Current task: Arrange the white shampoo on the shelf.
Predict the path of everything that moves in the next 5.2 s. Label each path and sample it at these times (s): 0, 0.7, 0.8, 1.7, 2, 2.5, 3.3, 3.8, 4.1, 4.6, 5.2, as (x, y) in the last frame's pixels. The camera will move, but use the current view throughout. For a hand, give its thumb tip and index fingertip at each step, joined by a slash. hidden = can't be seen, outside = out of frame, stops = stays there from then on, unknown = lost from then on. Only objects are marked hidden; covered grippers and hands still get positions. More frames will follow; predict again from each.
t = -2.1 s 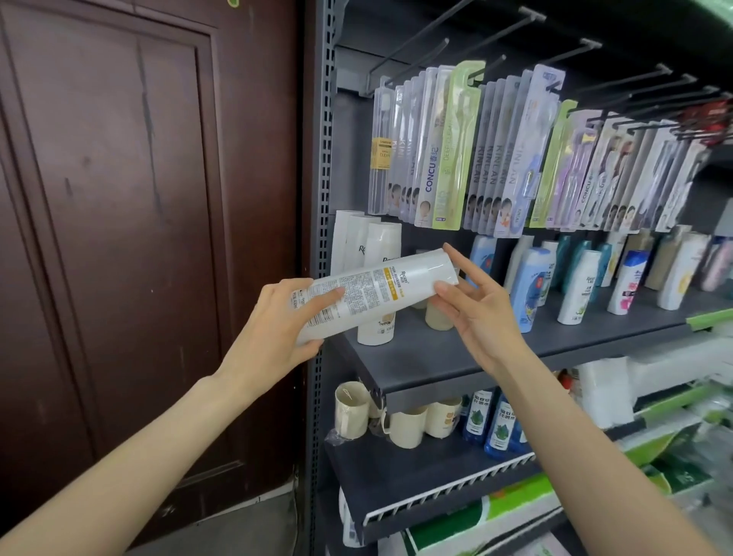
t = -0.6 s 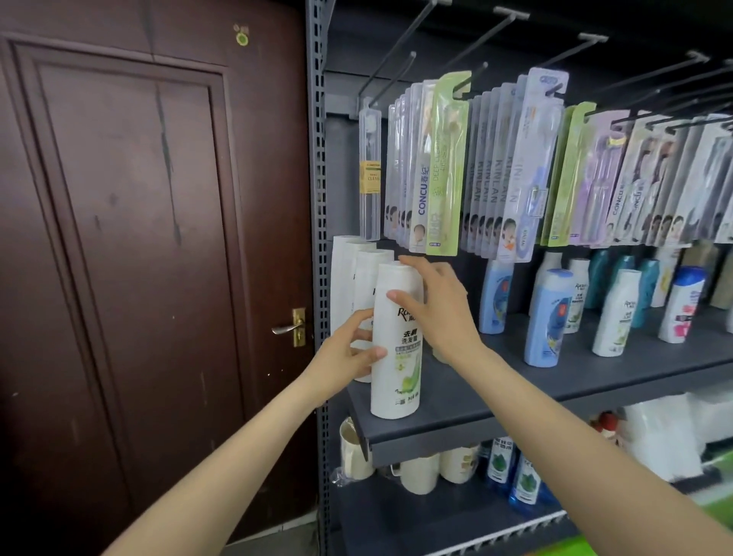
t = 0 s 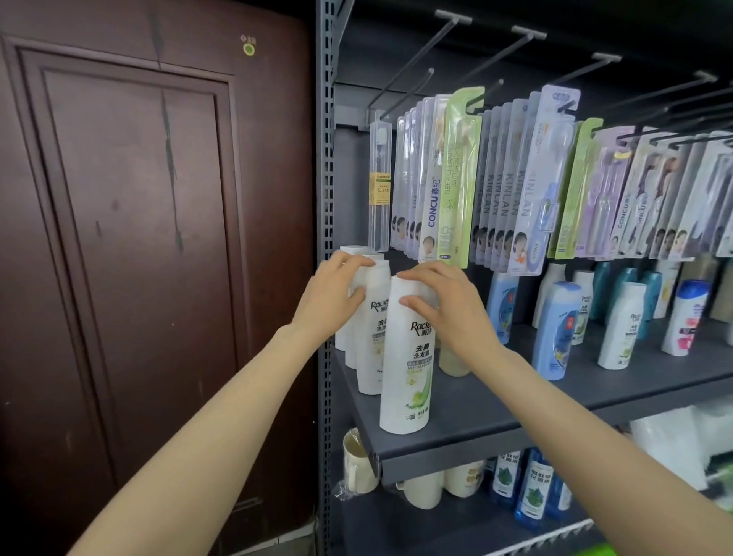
white shampoo bottle with golden picture: (372, 328) (323, 329) (300, 327) (225, 356) (244, 355) (237, 340) (250, 350) (275, 362) (345, 329) (376, 325) (375, 322)
left hand: (362, 286)/(372, 261) (314, 295)/(306, 269) (286, 295)/(273, 259) (150, 372)/(154, 302) (157, 332)/(165, 326) (155, 308)/(160, 318) (174, 315)/(178, 312) (274, 306)/(269, 288) (348, 276)/(345, 264) (379, 280)/(395, 263) (358, 261)/(366, 243)
right hand: (401, 298)/(398, 274) (378, 298)/(382, 265) (348, 309)/(348, 274) (280, 410)/(274, 333) (306, 350)/(324, 336) (315, 358)/(318, 338) (312, 397)/(317, 351) (327, 332)/(319, 302) (403, 290)/(398, 266) (408, 292)/(402, 274) (412, 243)/(400, 233)

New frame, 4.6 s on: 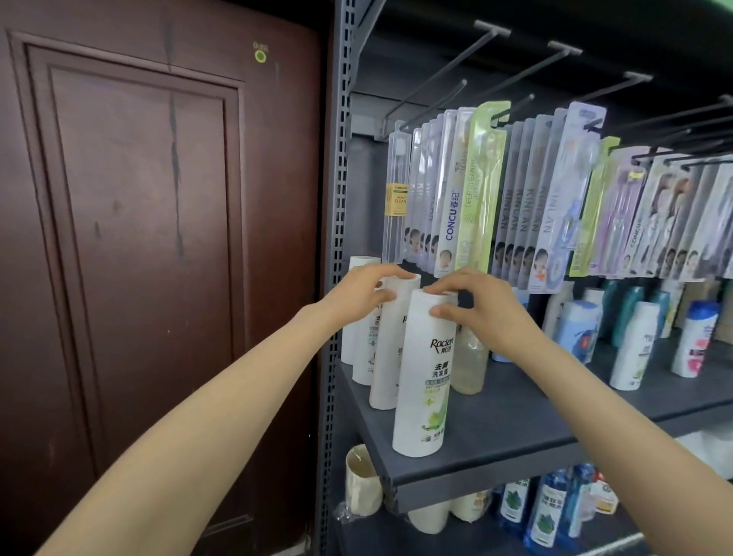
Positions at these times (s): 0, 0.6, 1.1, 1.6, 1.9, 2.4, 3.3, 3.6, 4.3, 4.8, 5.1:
white shampoo bottle with dark green leaves: (365, 342) (365, 342) (365, 342) (347, 314) (338, 317) (281, 299) (202, 314) (204, 311) (216, 310) (252, 302) (301, 300)
left hand: (395, 295)/(412, 277) (373, 274)/(381, 256) (346, 292)/(362, 268) (379, 282)/(367, 266) (363, 289)/(366, 265) (289, 264)/(289, 244) (165, 303)/(172, 295) (164, 311)/(159, 284) (174, 321)/(172, 264) (236, 287)/(229, 252) (320, 277)/(308, 250)
right hand: (429, 309)/(423, 289) (433, 258)/(420, 247) (398, 273)/(388, 267) (388, 274)/(388, 271) (391, 275)/(390, 275) (313, 294)/(309, 273) (250, 340)/(245, 300) (265, 342)/(254, 294) (272, 345)/(262, 301) (292, 322)/(284, 283) (361, 271)/(356, 256)

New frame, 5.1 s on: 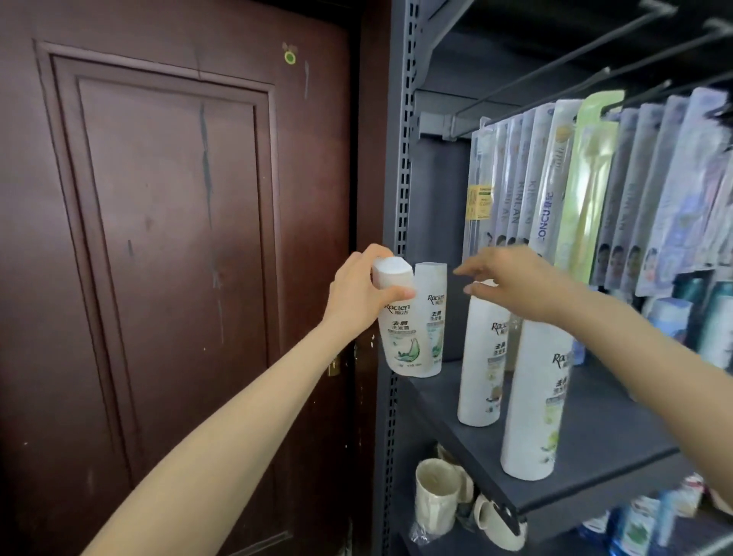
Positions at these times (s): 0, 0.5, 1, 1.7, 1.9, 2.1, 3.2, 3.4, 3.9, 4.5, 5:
white shampoo bottle with dark green leaves: (399, 318) (439, 336) (442, 337) stops
white shampoo bottle with dark green leaves: (429, 320) (429, 320) (429, 320) (429, 320) (423, 318) (422, 317) (343, 322) (334, 328) (351, 306) (344, 327) (344, 316)
left hand: (416, 291)/(397, 262) (463, 293)/(438, 269) (456, 304)/(443, 268) (425, 263)/(431, 250) (413, 285)/(431, 260) (415, 283)/(421, 256) (310, 302)/(301, 268) (293, 309)/(282, 271) (295, 336)/(283, 303) (291, 304)/(284, 289) (289, 279)/(281, 295)
right hand: (464, 283)/(450, 266) (493, 290)/(479, 281) (488, 286)/(477, 282) (492, 284)/(480, 281) (491, 285)/(479, 283) (491, 284)/(479, 282) (374, 348)/(361, 315) (367, 349)/(357, 316) (394, 313)/(392, 283) (379, 344)/(379, 308) (368, 361)/(366, 287)

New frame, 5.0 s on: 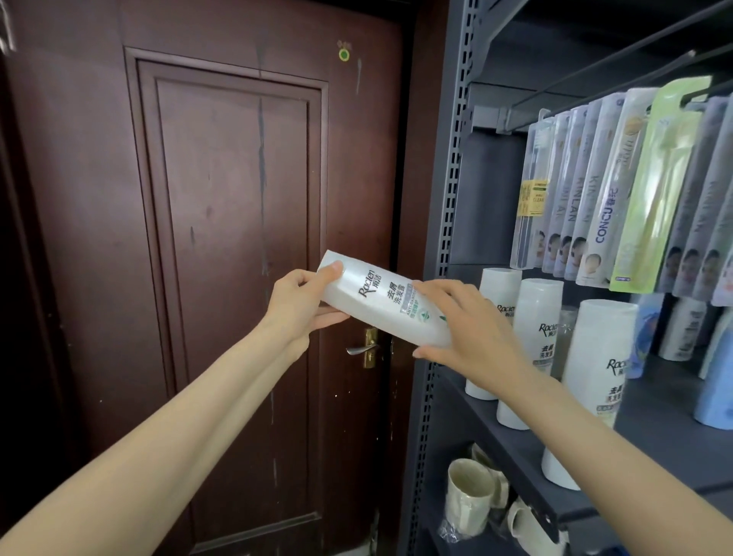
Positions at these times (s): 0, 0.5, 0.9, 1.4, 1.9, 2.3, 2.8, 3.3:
white shampoo bottle with dark green leaves: (392, 302) (405, 292) (429, 302) (462, 306) (473, 317) stops
left hand: (340, 265)/(332, 280) (350, 266)/(352, 274) (397, 259)/(389, 252) (457, 260)/(448, 251) (468, 285)/(481, 260) (473, 290)/(487, 259) (474, 274)/(477, 260) (467, 269)/(476, 261)
right hand: (411, 349)/(413, 277) (433, 327)/(422, 255) (518, 277)/(509, 258) (539, 285)/(530, 279) stops

